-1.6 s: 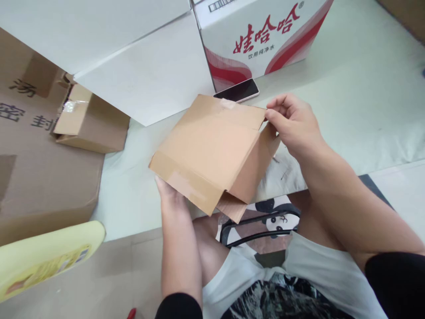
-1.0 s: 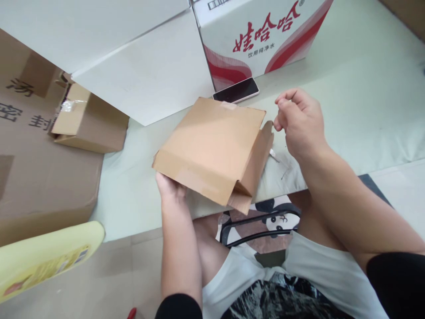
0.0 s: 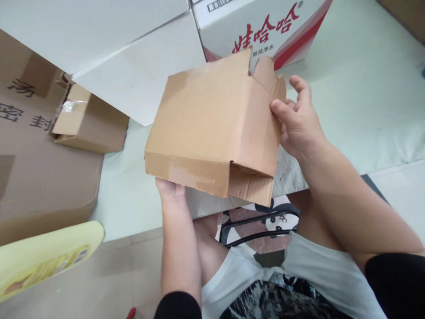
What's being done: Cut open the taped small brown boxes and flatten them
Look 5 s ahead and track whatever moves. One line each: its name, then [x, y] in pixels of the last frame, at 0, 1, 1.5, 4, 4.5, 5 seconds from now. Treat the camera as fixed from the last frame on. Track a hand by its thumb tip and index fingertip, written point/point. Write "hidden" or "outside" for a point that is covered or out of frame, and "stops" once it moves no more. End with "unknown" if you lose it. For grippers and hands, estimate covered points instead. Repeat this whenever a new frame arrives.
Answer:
brown cardboard box with notched flaps: [216, 128] [226, 116] [226, 133] [195, 133] [194, 130] [198, 126]
left hand: [155, 164]/[168, 152] [161, 170]/[166, 153] [168, 163]/[185, 155] [155, 162]/[168, 146] stops
right hand: [266, 105]/[276, 83] [280, 95]/[279, 78] [269, 107]/[272, 81] [253, 118]/[256, 106] [246, 127]/[245, 116] [246, 125]/[251, 111]

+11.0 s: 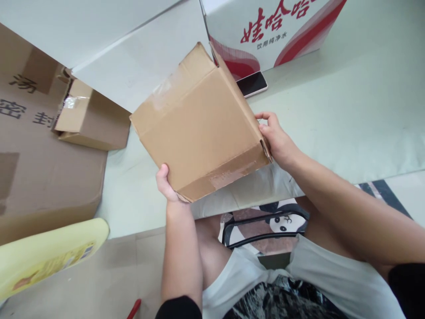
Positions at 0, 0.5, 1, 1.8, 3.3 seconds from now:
brown cardboard box with notched flaps: [201, 126] [199, 129] [204, 120] [188, 143] [202, 159]
left hand: [163, 162]/[174, 147] [162, 160]/[171, 143] [165, 160]/[174, 149] [145, 162]/[159, 154] [139, 186]/[154, 168]
right hand: [253, 125]/[254, 120] [251, 132]/[252, 114] [262, 139]/[248, 111] [225, 153]/[230, 128] [240, 145]/[243, 135]

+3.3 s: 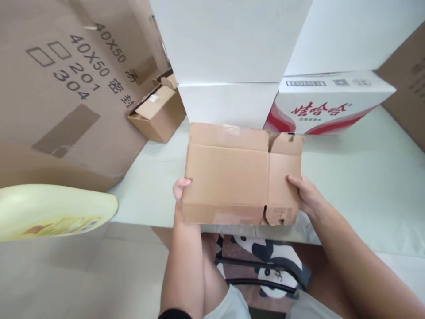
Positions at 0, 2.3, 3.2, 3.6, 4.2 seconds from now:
brown cardboard box with notched flaps: [240, 175] hidden [380, 117] stops
small taped brown cardboard box: [158, 113] [156, 130] [219, 177] [261, 180] [253, 167]
left hand: [187, 176]/[200, 167] [140, 175]/[156, 172] [188, 181]/[181, 171] [248, 194]/[246, 167] [247, 177]/[240, 163]
right hand: [281, 176]/[279, 170] [151, 103]/[149, 94] [218, 173]/[232, 171] [293, 193]/[285, 189] [274, 178]/[269, 164]

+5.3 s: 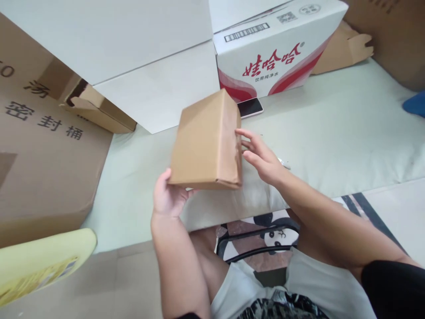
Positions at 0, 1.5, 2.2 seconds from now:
small taped brown cardboard box: [207, 142] [236, 160] [232, 164]
white utility knife: [282, 163] [294, 160] [283, 170]
left hand: [175, 168]/[185, 164] [246, 177]/[246, 160] [245, 180]/[235, 160]
right hand: [242, 151]/[234, 130] [258, 144]/[248, 149] [250, 167]/[252, 164]

